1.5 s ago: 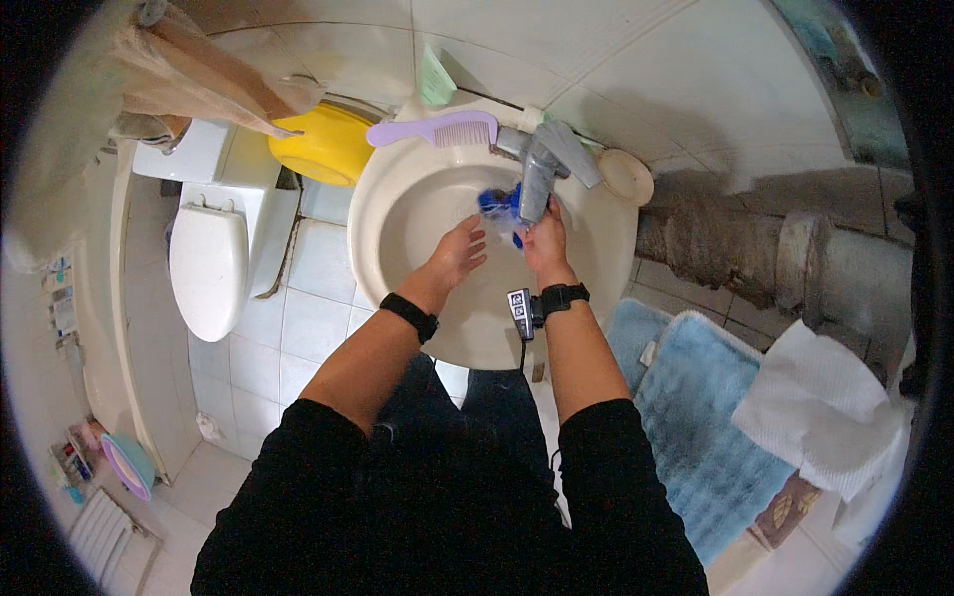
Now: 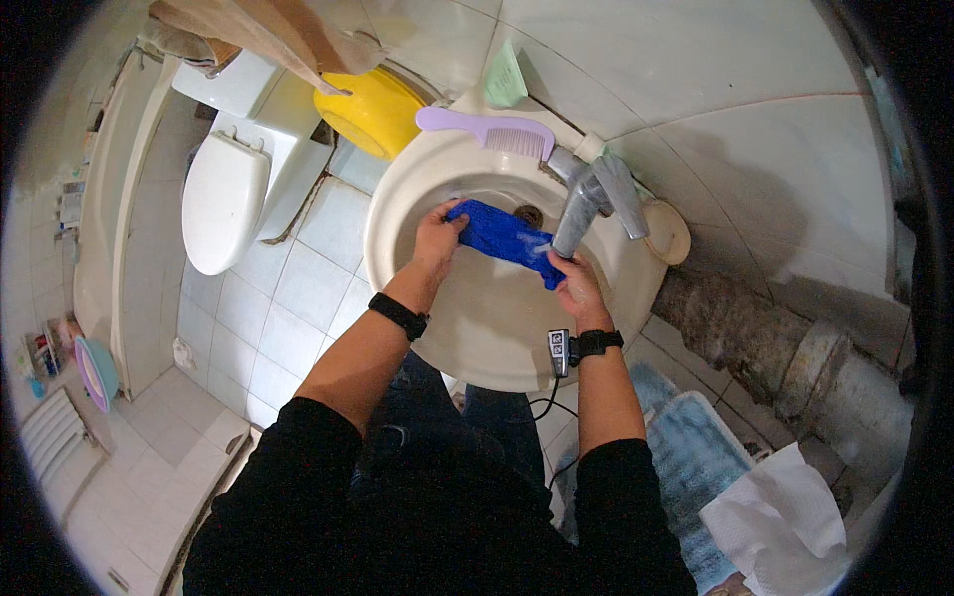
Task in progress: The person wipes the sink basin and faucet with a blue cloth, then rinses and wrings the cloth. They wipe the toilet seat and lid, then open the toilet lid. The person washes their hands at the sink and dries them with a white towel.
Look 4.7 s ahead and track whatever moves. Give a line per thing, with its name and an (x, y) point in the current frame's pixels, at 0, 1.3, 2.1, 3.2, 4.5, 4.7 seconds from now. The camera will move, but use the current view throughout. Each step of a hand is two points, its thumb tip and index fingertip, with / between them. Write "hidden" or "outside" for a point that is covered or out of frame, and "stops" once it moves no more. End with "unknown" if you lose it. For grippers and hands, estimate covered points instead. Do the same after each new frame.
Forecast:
blue cloth: (505, 238) (530, 264) (527, 245) (507, 254) (508, 229) (522, 233)
left hand: (469, 208)/(473, 205) (521, 239)/(544, 247) (506, 225)/(524, 234) (508, 215)/(520, 220) (620, 256)/(632, 206) (613, 270)/(634, 221)
right hand: (556, 251)/(552, 242) (533, 224)/(524, 236) (526, 248)/(537, 236) (524, 241)/(515, 241) (570, 237)/(547, 205) (574, 253)/(557, 220)

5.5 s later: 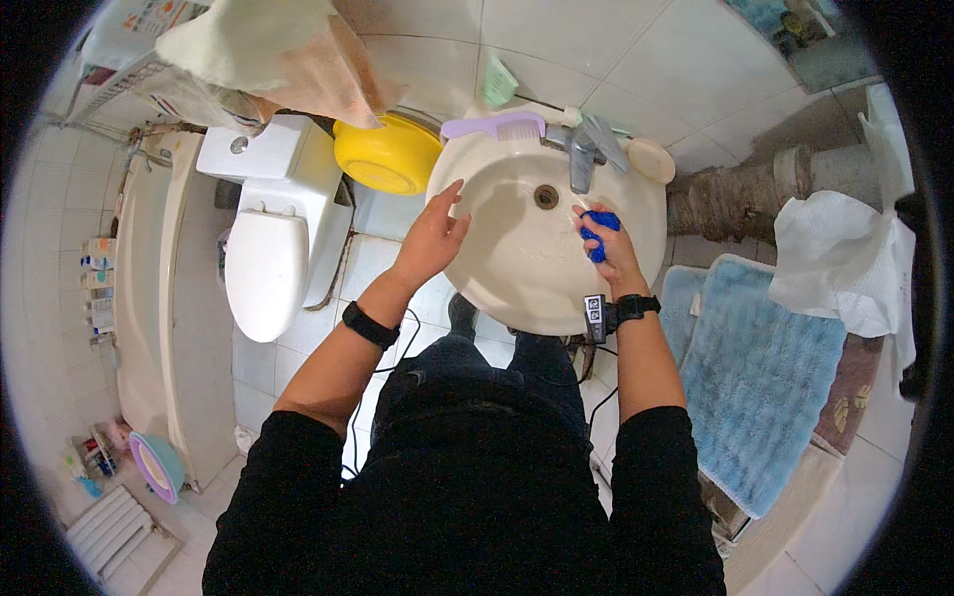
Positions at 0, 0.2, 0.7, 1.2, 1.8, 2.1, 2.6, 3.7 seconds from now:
blue cloth: (599, 231) (601, 226) (602, 223) (556, 221) (538, 215) (566, 186) (597, 190) (453, 266)
left hand: (468, 221)/(461, 183) (463, 225)/(455, 188) (502, 243)/(496, 206) (560, 234)/(571, 222) (549, 235)/(551, 225) (552, 192)/(544, 190) (583, 179)/(577, 171) (466, 287)/(442, 253)
right hand: (585, 218)/(589, 210) (591, 198)/(591, 213) (597, 189)/(602, 214) (555, 194)/(564, 175) (566, 214)/(555, 197) (569, 203)/(580, 199) (571, 219)/(597, 216) (551, 235)/(536, 213)

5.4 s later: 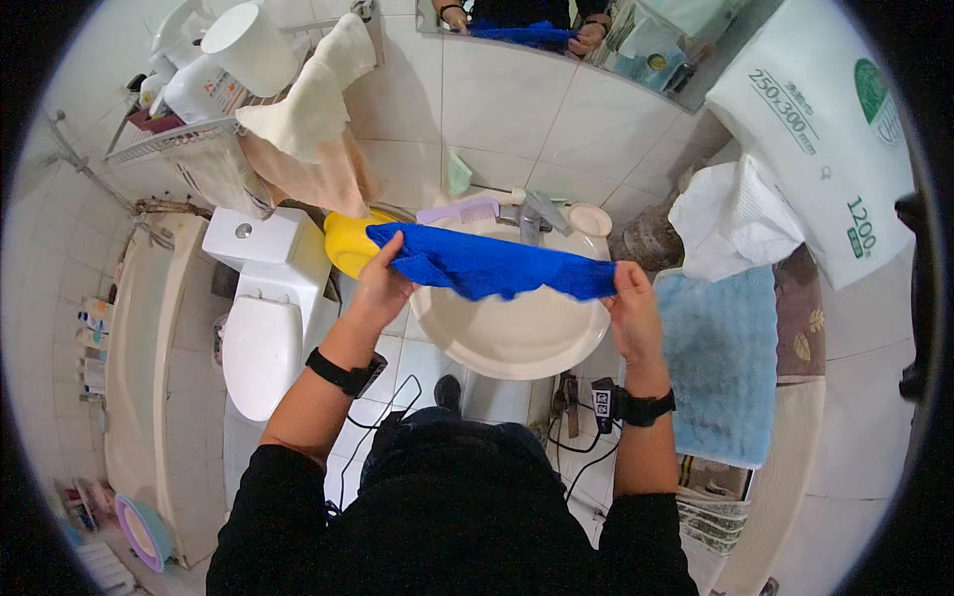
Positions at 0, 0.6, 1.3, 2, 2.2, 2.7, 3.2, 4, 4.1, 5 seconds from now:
blue cloth: (492, 264) (496, 412) (285, 488) (185, 431) (206, 437) (350, 333) (469, 161) (357, 136) (363, 130) (351, 119)
left hand: (407, 239)/(424, 237) (370, 333)/(390, 335) (298, 429)/(293, 414) (196, 378)/(195, 374) (200, 391)/(199, 385) (315, 308)/(317, 305) (390, 132)/(397, 129) (225, 137)/(221, 134) (231, 134)/(226, 132) (275, 123)/(274, 117)
right hand: (613, 269)/(602, 270) (635, 338)/(621, 337) (376, 447)/(386, 433) (325, 376)/(328, 364) (353, 378)/(357, 363) (504, 260)/(505, 255) (505, 197)/(510, 189) (404, 92)/(401, 90) (412, 72)/(406, 73) (368, 156)/(373, 150)

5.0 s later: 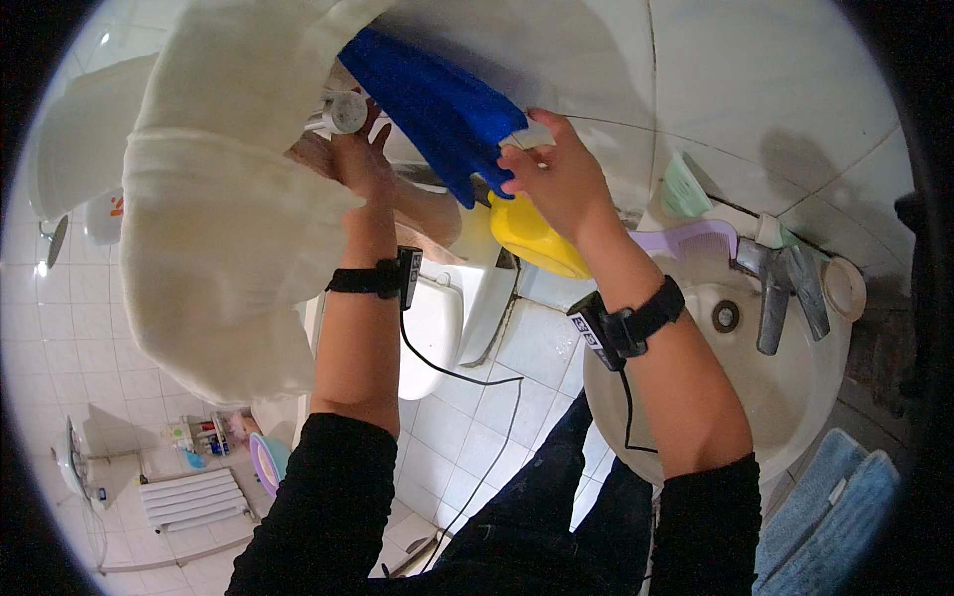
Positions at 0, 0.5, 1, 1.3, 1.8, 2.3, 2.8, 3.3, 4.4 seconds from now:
blue cloth: (440, 112) (443, 105) (443, 105) (443, 105) (443, 105) hidden hidden hidden (241, 234)
left hand: (350, 109)/(355, 94) (500, 287)/(491, 264) (401, 159)/(381, 149) (420, 148)/(403, 142) (382, 240)/(398, 230) (338, 266)/(328, 255) (332, 352)/(320, 342) (295, 350)/(282, 341) (235, 215)/(247, 213)
right hand: (514, 152)/(526, 132) (659, 366)/(664, 347) (719, 462)/(720, 452) (720, 463)/(719, 455) (734, 411)/(735, 397) (516, 78)/(516, 52) (319, 81)/(294, 3) (340, 111)/outside (263, 220)/(258, 211)

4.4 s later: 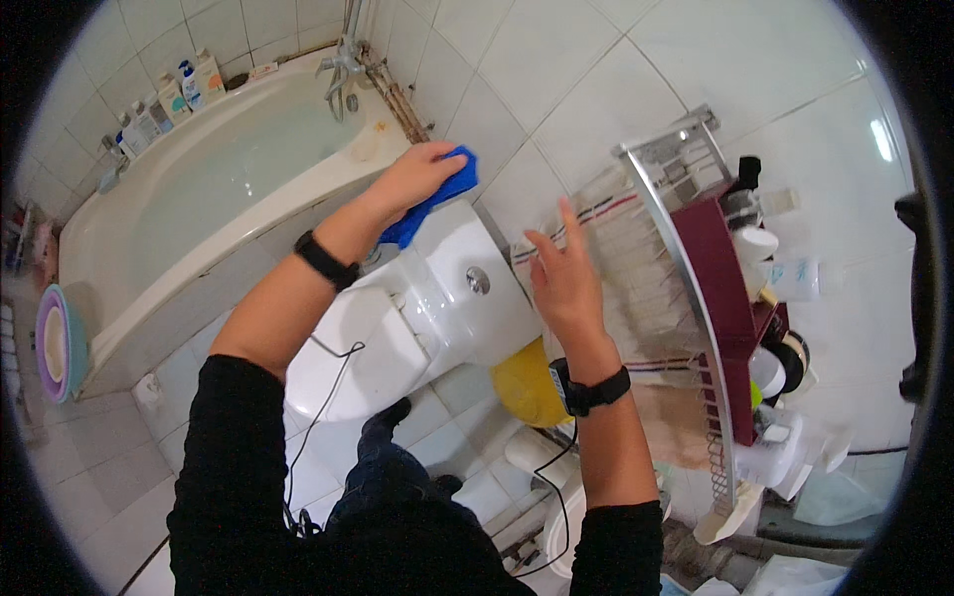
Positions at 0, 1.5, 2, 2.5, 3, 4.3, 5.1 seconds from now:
blue cloth: (440, 186) (547, 204) hidden hidden hidden hidden hidden
left hand: (468, 162)/(467, 175) (514, 227)/(514, 189) (390, 394)/(382, 393) (610, 497)/(602, 501) (598, 493)/(595, 501) (599, 500)/(603, 499) (609, 499)/(611, 510)
right hand: (537, 274)/(534, 248) (511, 480)/(514, 470) (577, 532)/(572, 529) (655, 519)/(642, 505) (587, 493)/(583, 489) (602, 501)/(597, 492) (601, 499)/(599, 500)

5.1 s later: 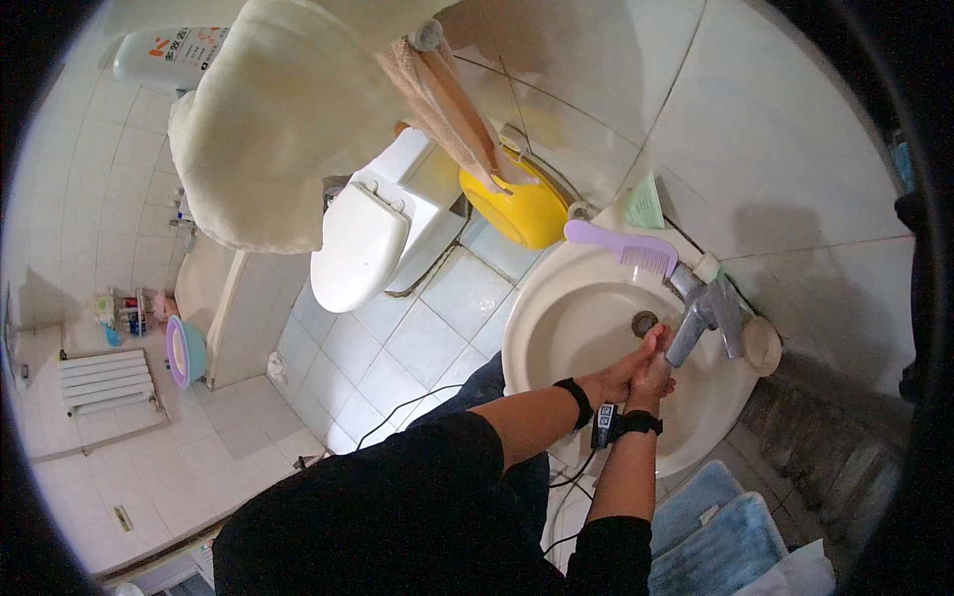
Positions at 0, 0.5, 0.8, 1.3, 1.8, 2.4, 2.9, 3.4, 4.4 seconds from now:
left hand: (650, 332)/(670, 356) (645, 326)/(664, 348) (648, 319)/(658, 342) (654, 337)/(646, 341) (654, 346)/(651, 341) (664, 342)/(666, 349) (620, 362)/(645, 347) (601, 349)/(632, 322) (536, 413)/(553, 389)
right hand: (649, 338)/(650, 340) (656, 338)/(650, 334) (652, 346)/(642, 334) (652, 338)/(649, 333) (649, 347)/(646, 338) (672, 347)/(657, 334) (681, 371)/(721, 368) (675, 364)/(706, 357) (630, 397)/(648, 369)

